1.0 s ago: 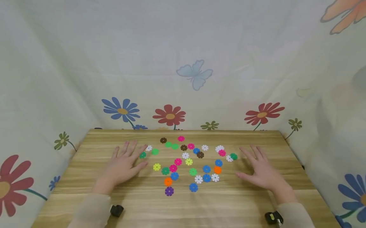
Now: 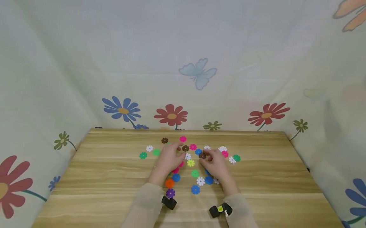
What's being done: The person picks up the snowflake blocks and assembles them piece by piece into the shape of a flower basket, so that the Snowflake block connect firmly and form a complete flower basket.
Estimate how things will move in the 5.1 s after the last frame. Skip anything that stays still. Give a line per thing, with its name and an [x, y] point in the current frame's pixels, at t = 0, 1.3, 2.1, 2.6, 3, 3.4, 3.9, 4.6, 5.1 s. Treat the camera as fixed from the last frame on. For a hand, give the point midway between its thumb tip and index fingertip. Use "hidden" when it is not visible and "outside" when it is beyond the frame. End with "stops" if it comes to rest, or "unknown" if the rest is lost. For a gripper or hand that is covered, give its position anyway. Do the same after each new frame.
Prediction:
white snowflake block: [188, 156] [184, 157] [183, 159] [188, 154] [192, 155] [191, 155] [193, 156] [193, 155] [198, 152]
left hand: [180, 148] [179, 156] [177, 159] [182, 154] [186, 154] [186, 153] [187, 155] [187, 153] [186, 159]

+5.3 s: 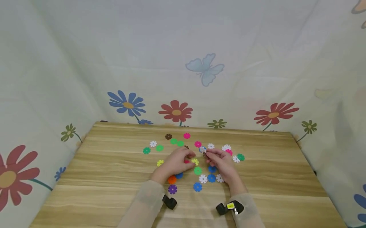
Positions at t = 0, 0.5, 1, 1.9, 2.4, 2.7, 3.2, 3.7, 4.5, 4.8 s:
yellow snowflake block: [194, 162] [193, 162] [195, 152] [198, 154] [199, 154] [198, 152] stops
pink snowflake block: [187, 161] [187, 161] [187, 161] [187, 161] [187, 161] [187, 161] [187, 161] [187, 165] [188, 155] [192, 151]
left hand: [190, 159] [189, 160] [190, 150] [192, 152] [193, 154] [192, 151] [183, 155] [183, 163] [183, 153] [186, 150]

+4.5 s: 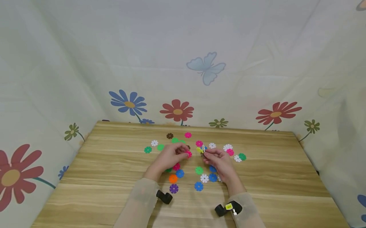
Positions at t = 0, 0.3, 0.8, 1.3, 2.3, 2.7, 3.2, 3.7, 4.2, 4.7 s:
pink snowflake block: [189, 154] [193, 151] [197, 152] [198, 153] [197, 151] [198, 149] stops
pink snowflake block: [176, 167] [176, 167] [176, 167] [176, 167] [176, 167] [176, 167] [177, 164] [183, 151] [194, 150] [195, 151]
left hand: [184, 153] [187, 149] [191, 151] [192, 152] [189, 149] [177, 154] [173, 163] [179, 151] [189, 149] [190, 150]

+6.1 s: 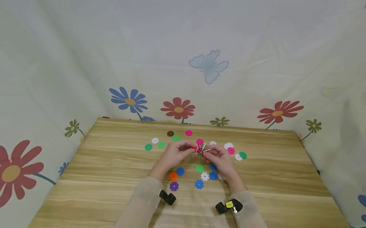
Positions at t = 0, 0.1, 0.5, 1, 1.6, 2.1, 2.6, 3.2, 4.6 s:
yellow snowflake block: hidden hidden hidden [161, 158] [180, 148] [191, 147] [194, 149] [194, 153] [193, 152]
left hand: [189, 147] [186, 146] [170, 154] [158, 158] [176, 149] [186, 147] [189, 151] [189, 155] unknown

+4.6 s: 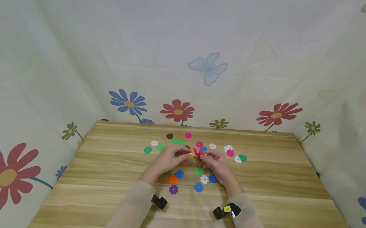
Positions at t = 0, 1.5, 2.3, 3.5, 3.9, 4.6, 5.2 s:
yellow snowflake block: [193, 155] [196, 150] [195, 149] [195, 151] [195, 151] [196, 150] [199, 149]
light green snowflake block: [160, 148] [187, 151] [193, 152] [195, 155] [195, 155] [193, 152] [195, 151]

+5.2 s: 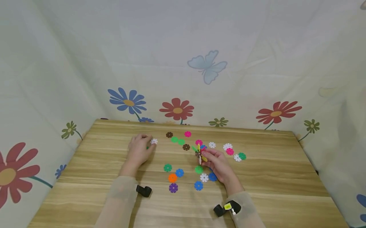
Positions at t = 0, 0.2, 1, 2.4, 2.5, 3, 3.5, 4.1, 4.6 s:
white snowflake block: [154, 141] [155, 143] [191, 150] [194, 152] [194, 151] [193, 153] [192, 152] [195, 148] [194, 148]
dark green snowflake block: [147, 148] [147, 148] [147, 148] [147, 148] [147, 148] [147, 148] [147, 148] [147, 148] [151, 154]
left hand: [149, 139] [151, 142] [186, 150] [190, 152] [189, 152] [190, 153] [176, 147] [145, 148] [148, 153]

